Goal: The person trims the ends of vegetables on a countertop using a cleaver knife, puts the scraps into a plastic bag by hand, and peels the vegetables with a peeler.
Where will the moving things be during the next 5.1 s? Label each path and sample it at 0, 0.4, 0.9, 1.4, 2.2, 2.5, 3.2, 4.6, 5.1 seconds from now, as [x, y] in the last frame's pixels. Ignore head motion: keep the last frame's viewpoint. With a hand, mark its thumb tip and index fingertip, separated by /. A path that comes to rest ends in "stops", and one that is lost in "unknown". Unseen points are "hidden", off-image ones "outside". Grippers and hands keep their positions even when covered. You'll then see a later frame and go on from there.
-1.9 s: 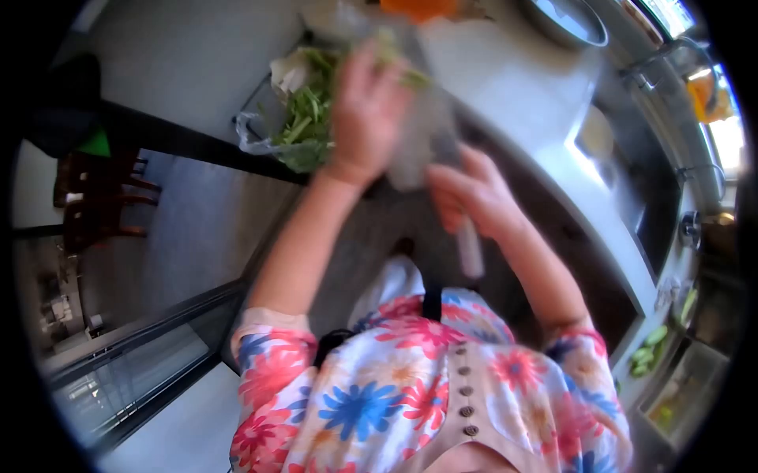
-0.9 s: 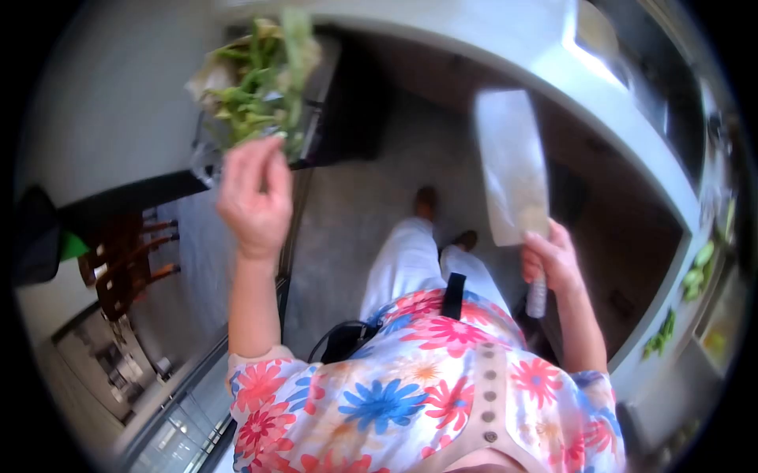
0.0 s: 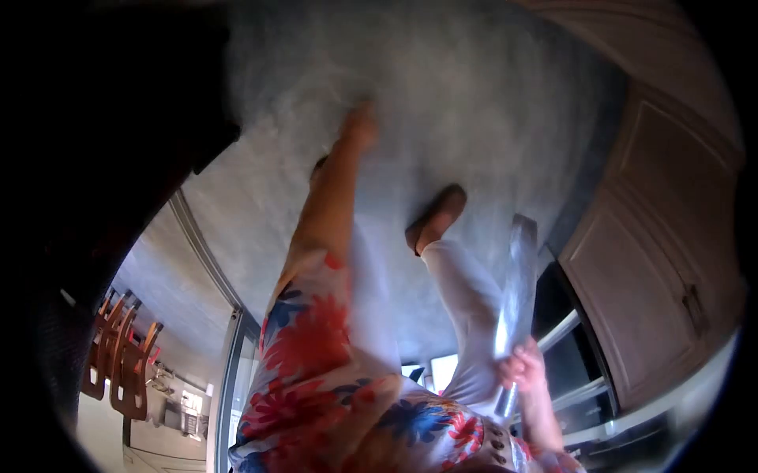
steel cleaver: [518, 290] [512, 275] [503, 368] [630, 451] [672, 423] [676, 404] hidden [700, 388] [669, 405]
left hand: [373, 120]/[368, 104] [365, 143]/[363, 138] unknown
right hand: [518, 348]/[514, 340] [518, 331]/[519, 337] [504, 399]/[512, 398] outside/[587, 469] [639, 454]/[637, 452] [650, 432]/[646, 438] unknown

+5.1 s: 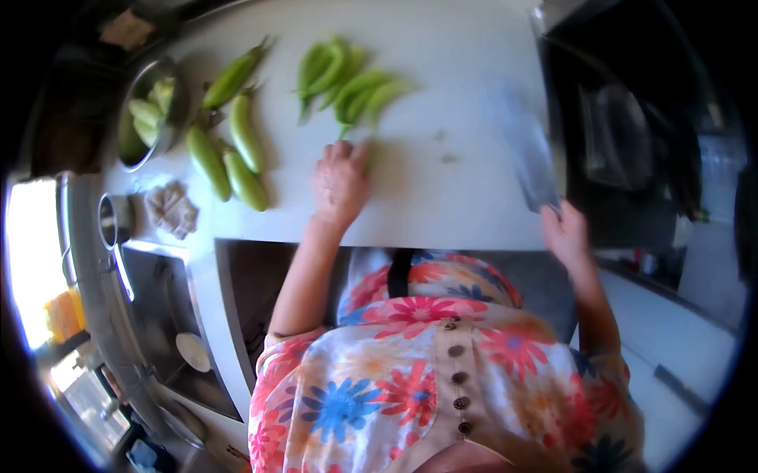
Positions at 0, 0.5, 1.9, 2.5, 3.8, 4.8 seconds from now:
steel cleaver: [525, 148] [536, 148] [469, 165] [459, 145] [466, 165] [452, 200]
thick green eggplant: [233, 77] [241, 69] [405, 167] [404, 173] [370, 183] [405, 211]
left hand: [371, 173]/[371, 141] [230, 85]/[225, 74] [407, 188]/[395, 162] [400, 163]/[412, 175] [383, 190]/[367, 170] [415, 224]/[389, 206]
right hand: [546, 207]/[544, 201] [548, 211]/[546, 218] [516, 215]/[522, 215] [505, 196]/[510, 196] [503, 225]/[498, 217] [512, 234]/[517, 231]

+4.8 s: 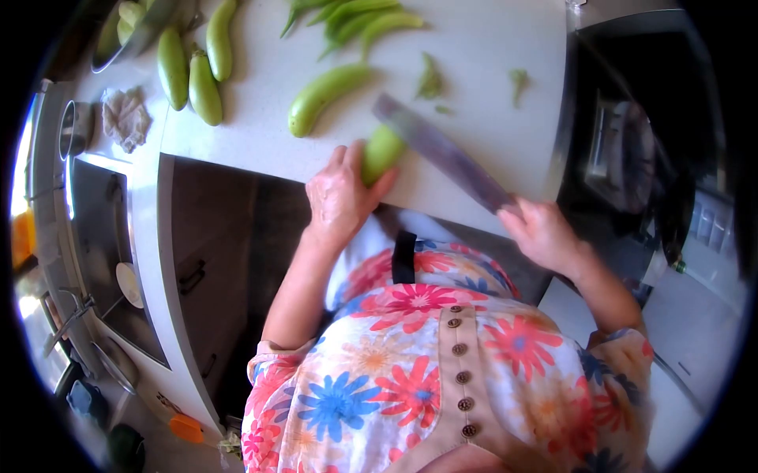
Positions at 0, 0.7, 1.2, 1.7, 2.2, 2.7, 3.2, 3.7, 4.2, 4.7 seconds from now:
steel cleaver: [441, 154] [441, 101] [445, 124] [442, 105] [535, 104] [548, 96] [486, 131] [456, 155] [465, 99] [499, 108]
thick green eggplant: [380, 155] [414, 159] [424, 149] [439, 155] [267, 71] [273, 63] stops
slender green eggplant: [219, 39] [219, 39] [219, 39] [219, 39] [219, 39] [223, 19] [383, 161] [398, 181] [426, 143] [249, 32]
left hand: [389, 172]/[363, 144] [409, 199]/[405, 137] [428, 171]/[405, 148] [439, 183]/[432, 136] [280, 81]/[253, 66] [232, 31]/[213, 30] [398, 158]/[387, 151] [412, 176]/[404, 173] [428, 163]/[423, 123] [263, 50]/[246, 33]
right hand: [504, 211]/[509, 210] [488, 175]/[490, 174] [510, 207]/[505, 195] [489, 176]/[489, 169] [538, 176]/[537, 190] [545, 172]/[540, 182] [520, 218]/[518, 215] [509, 226]/[505, 214] [512, 175]/[510, 169] [518, 181]/[516, 181]

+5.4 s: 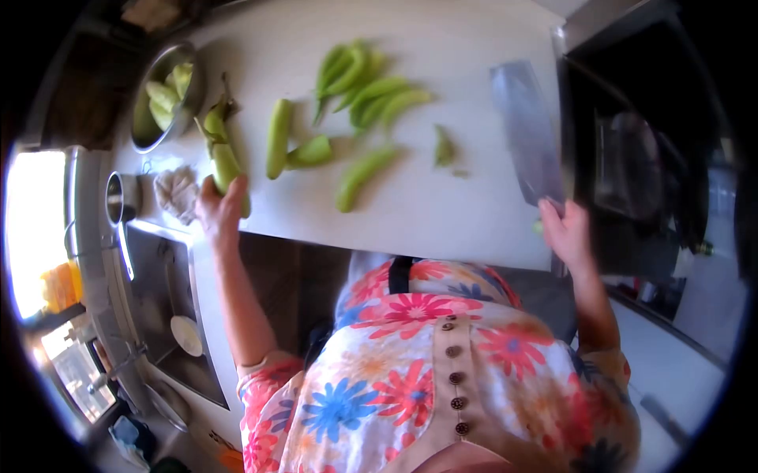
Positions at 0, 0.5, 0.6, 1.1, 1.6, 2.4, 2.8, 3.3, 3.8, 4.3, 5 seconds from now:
steel cleaver: [527, 135] [471, 180] [471, 184] [473, 174] [499, 159] [513, 157] [483, 154] [468, 188] [458, 179] [487, 144] [573, 149]
short green eggplant: [230, 175] [425, 186] [428, 187] [446, 187] [308, 127] [277, 144] stops
long plump green eggplant: [216, 128] [216, 128] [216, 128] [216, 128] [216, 128] [215, 142] [415, 216] [430, 227] [440, 222] [451, 192] [267, 153]
left hand: [243, 178]/[233, 174] [428, 209]/[415, 193] [430, 210]/[418, 195] [444, 212]/[442, 189] [325, 147]/[297, 120] [231, 144]/[208, 138] [417, 194]/[434, 210] [433, 201]/[456, 221] [460, 217]/[450, 205] [465, 217]/[462, 178] [293, 159]/[267, 141]
right hand: [541, 203]/[541, 210] [516, 239]/[513, 228] [518, 241]/[515, 230] [514, 226]/[514, 225] [525, 218]/[527, 219] [526, 221]/[526, 226] [517, 231]/[514, 220] [522, 244]/[517, 231] [512, 228]/[507, 220] [519, 205]/[517, 198] [575, 214]/[574, 213]

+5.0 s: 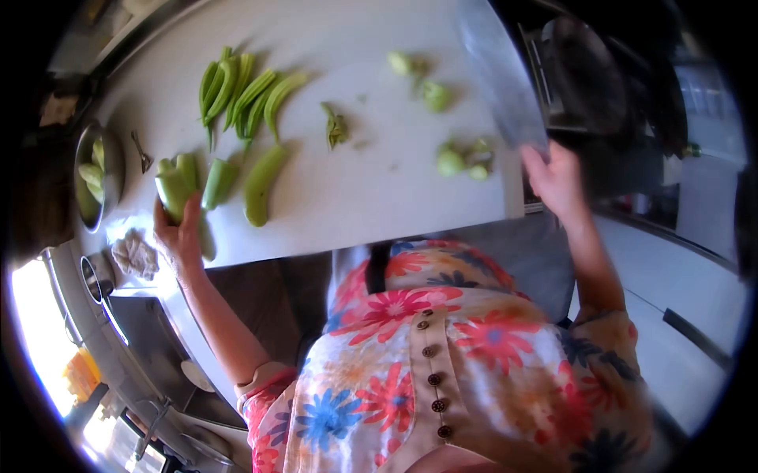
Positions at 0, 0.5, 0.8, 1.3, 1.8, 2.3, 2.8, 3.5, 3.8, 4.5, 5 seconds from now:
steel cleaver: [500, 73] [493, 87] [472, 69] [465, 67] [464, 74] stops
long plump green eggplant: [176, 196] [196, 204] [201, 212] stops
green eggplant stem scrap: [335, 125] [335, 125] [341, 119] [360, 99] [380, 81] [329, 140] [341, 209] [329, 387] outside hidden hidden
green eggplant end chunk: [436, 96] [436, 96] [436, 96] [436, 96] [436, 96] [422, 102] [469, 183] [347, 349] [346, 460] hidden hidden
green eggplant end chunk: [449, 161] [449, 161] [449, 161] [449, 161] [449, 161] [449, 161] [436, 174] [325, 351] [339, 461] outside outside
left hand: [194, 195]/[173, 186] [196, 192]/[163, 182] [345, 114]/[326, 87] [405, 83]/[435, 75] [374, 87]/[387, 77] [312, 110]/[326, 111] [341, 190]/[341, 162] [320, 381]/[312, 365] outside outside/[365, 472] outside
right hand: [523, 149]/[522, 149] [517, 154]/[527, 130] [496, 132]/[506, 110] [495, 137]/[494, 110] [466, 173]/[466, 153] [414, 108]/[419, 83] [478, 195]/[426, 161] [353, 364]/[309, 327] [356, 465]/[332, 459] outside outside

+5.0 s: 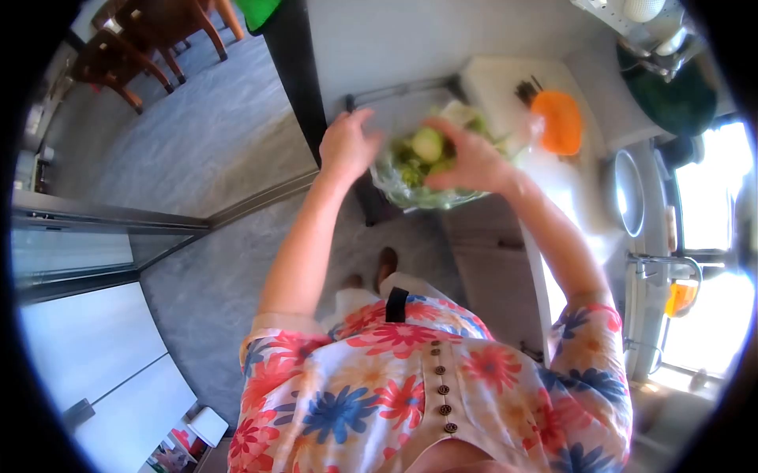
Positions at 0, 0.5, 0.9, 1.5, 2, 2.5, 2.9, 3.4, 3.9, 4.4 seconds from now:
clear plastic bag of scraps: [432, 163] [430, 163] [434, 165] [481, 157] [551, 250] [551, 250] hidden hidden hidden hidden
small metal peeler: [545, 457] [545, 457] [545, 457] [545, 457] [545, 457] [545, 457] [545, 457] [544, 459] outside outside
left hand: [376, 133]/[369, 120] [372, 123]/[375, 119] [362, 116]/[366, 109] [369, 110]/[367, 91] [535, 391]/[542, 386] [544, 448]/[546, 448] [551, 446]/[551, 445] [544, 455]/[545, 452] outside outside
right hand: [432, 181]/[425, 120] [409, 173]/[380, 136] [422, 147]/[391, 132] [439, 205]/[443, 176] [546, 403]/[536, 389] outside outside outside outside outside

